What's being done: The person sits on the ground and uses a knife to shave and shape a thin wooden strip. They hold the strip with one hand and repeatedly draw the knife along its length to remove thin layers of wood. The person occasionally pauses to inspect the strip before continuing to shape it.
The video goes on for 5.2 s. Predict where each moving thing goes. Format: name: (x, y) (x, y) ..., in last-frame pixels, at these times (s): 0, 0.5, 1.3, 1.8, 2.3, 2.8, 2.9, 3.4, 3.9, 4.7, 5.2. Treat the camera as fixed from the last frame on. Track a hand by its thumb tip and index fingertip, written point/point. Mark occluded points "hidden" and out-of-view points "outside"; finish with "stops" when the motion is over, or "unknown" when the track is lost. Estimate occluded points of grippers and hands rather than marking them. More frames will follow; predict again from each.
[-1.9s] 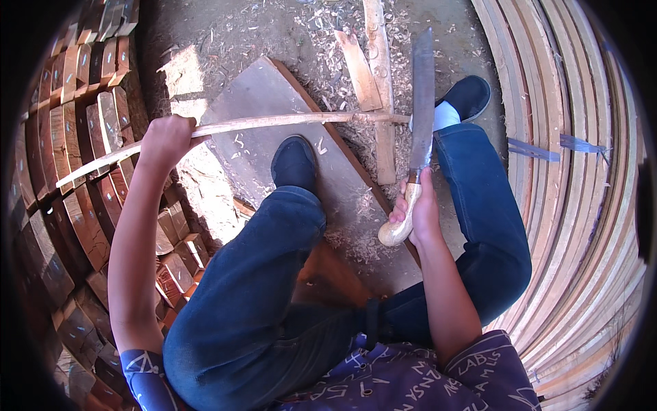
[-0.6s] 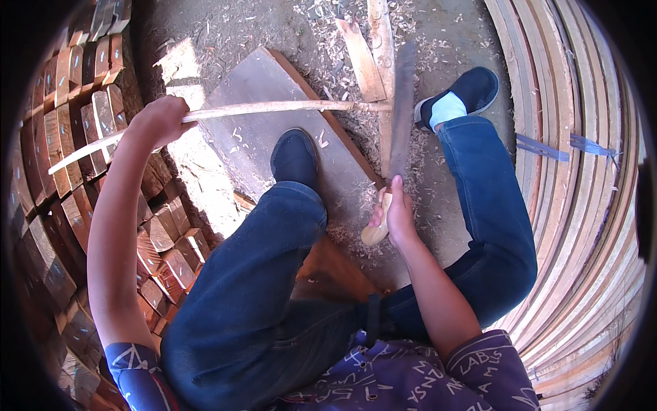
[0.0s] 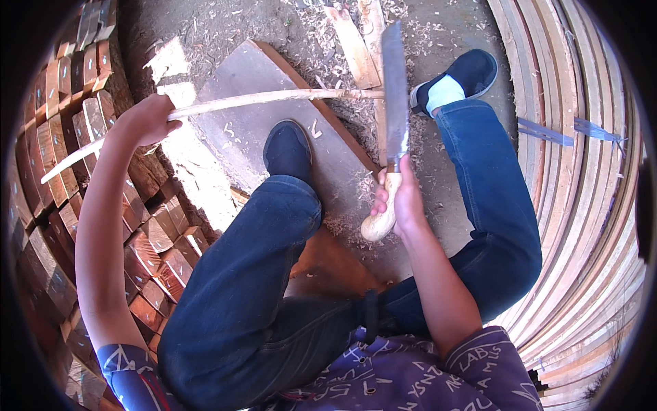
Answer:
long flat wooden strip: (222, 104) (223, 103) (240, 112) (234, 106) (227, 110) (227, 106) (223, 106) (224, 112) (257, 120) (256, 117) (255, 114)
machete with wooden handle: (396, 132) (420, 131) (509, 239) (452, 228) (378, 142) (382, 131) (381, 130) (380, 138) (393, 153) (400, 144) (409, 160)
left hand: (174, 126)/(163, 122) (176, 122)/(165, 120) (194, 136)/(178, 124) (205, 132)/(188, 112) (206, 144)/(183, 120) (215, 129)/(184, 125) (217, 130)/(185, 125) (210, 138)/(181, 132) (247, 140)/(219, 135) (246, 134)/(221, 127) (250, 132)/(222, 129)
right hand: (407, 155)/(382, 180) (409, 157)/(386, 182) (489, 275)/(472, 286) (434, 281)/(430, 293) (373, 171)/(384, 182) (380, 154)/(394, 157) (378, 150)/(393, 156) (372, 161)/(389, 176) (389, 178)/(405, 201) (401, 172)/(413, 192) (415, 194)/(429, 206)

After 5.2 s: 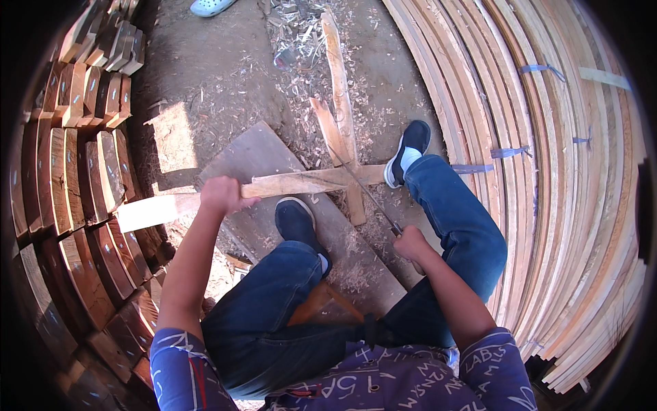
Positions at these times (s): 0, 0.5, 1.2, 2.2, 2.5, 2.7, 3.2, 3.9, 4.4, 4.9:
machete with wooden handle: (381, 211) (382, 189) (388, 196) (394, 200) (389, 123) (391, 177) (402, 143) (396, 208) (397, 213) (391, 226)
left hand: (259, 201)/(229, 198) (260, 201)/(229, 197) (261, 201)/(229, 198) (264, 204)/(233, 200) (261, 203)/(231, 200) (264, 204)/(235, 200) (265, 203)/(235, 198) (265, 191)/(232, 183) (264, 196)/(232, 186) (260, 197)/(227, 187)
right hand: (390, 233)/(401, 239) (385, 222)/(396, 228) (394, 219)/(409, 226) (405, 209)/(409, 220) (412, 142)/(408, 162) (407, 200)/(409, 216) (412, 181)/(404, 194) (411, 220)/(412, 238) (409, 224)/(411, 240) (403, 245)/(399, 257)

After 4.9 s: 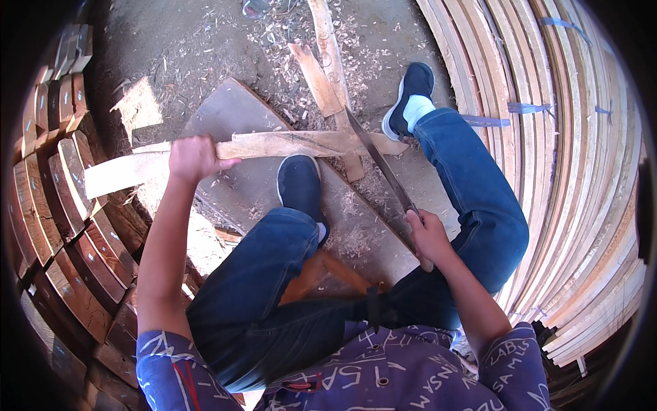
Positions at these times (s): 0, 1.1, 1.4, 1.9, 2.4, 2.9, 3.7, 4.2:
machete with wooden handle: (396, 187) (433, 84) (395, 139) (402, 137) (415, 113) (410, 95) (394, 114) (412, 118)
left hand: (240, 163)/(203, 157) (241, 169)/(212, 169) (243, 171)/(214, 170) (242, 169)/(213, 169) (242, 170)/(213, 170) (237, 156)/(207, 155) (239, 158)/(207, 158) (239, 160)/(208, 161)
right hand: (410, 211)/(405, 223) (450, 110)/(433, 122) (414, 150)/(407, 166) (422, 147)/(415, 165) (435, 115)/(426, 135) (433, 102)/(424, 123) (412, 114)/(407, 136) (429, 121)/(420, 142)

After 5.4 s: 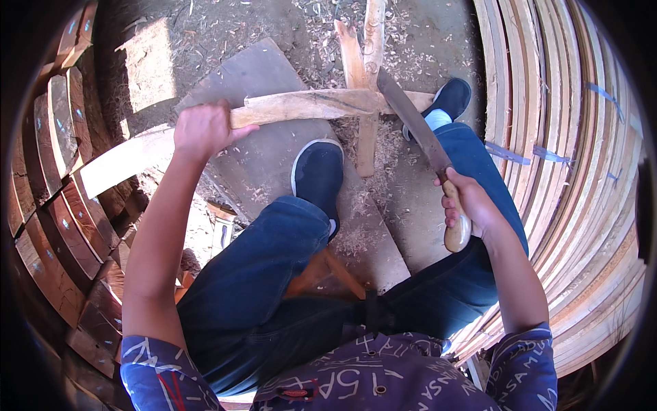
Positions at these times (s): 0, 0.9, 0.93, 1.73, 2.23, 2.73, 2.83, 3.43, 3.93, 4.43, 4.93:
machete with wooden handle: (435, 154) (446, 146) (448, 141) (468, 81) (448, 86) (445, 91) (444, 135) (438, 132) (439, 125) (432, 124) (444, 130)
right hand: (453, 163)/(441, 181) (460, 152)/(455, 173) (466, 149)/(460, 171) (477, 116)/(470, 140) (459, 121)/(461, 147) (459, 124)/(462, 147) (460, 144)/(468, 164) (455, 149)/(463, 169) (456, 137)/(464, 152) (453, 142)/(459, 154) (464, 144)/(466, 164)

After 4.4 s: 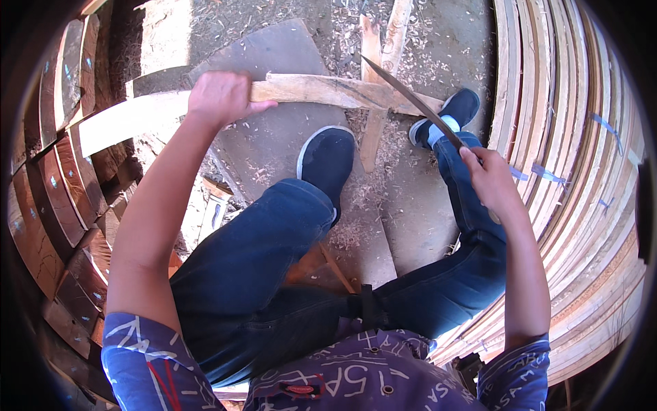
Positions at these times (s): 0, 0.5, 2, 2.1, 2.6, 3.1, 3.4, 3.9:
machete with wooden handle: (446, 129) (456, 137) (449, 141) (452, 140) (453, 124) (445, 146) (460, 96) (470, 91)
right hand: (464, 149)/(467, 162) (473, 153)/(473, 172) (465, 179)/(466, 159) (469, 183)/(468, 163) (475, 165)/(481, 145) (468, 176)/(470, 154) (476, 161)/(484, 135) (484, 149)/(485, 135)

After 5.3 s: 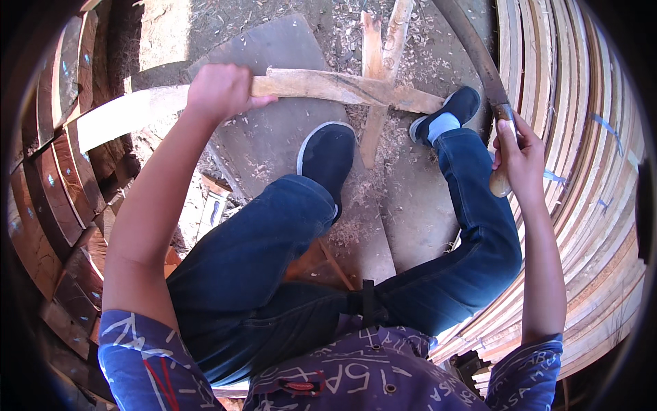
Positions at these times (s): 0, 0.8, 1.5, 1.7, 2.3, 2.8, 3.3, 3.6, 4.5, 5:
long flat wooden strip: (263, 85) (326, 37) (333, 238) (394, 251) (414, 404) outside outside hidden outside (429, 407)
machete with wooden handle: (492, 84) (449, 272) (452, 309) (448, 315) (444, 311) (455, 309) (468, 339) (464, 333) (460, 332) (416, 304)
left hand: (275, 100)/(231, 91) (253, 26)/(251, 14) (407, 228)/(412, 205) (409, 262)/(416, 242) (412, 410)/outside outside unknown
right hand: (498, 125)/(496, 113) (425, 318)/(428, 306) (416, 332)/(422, 326) (415, 334)/(420, 329) (412, 332)/(418, 326) (417, 332)/(424, 325) (424, 358)/(438, 347) (421, 355)/(437, 343) (411, 363)/(427, 345) (398, 333)/(403, 318)

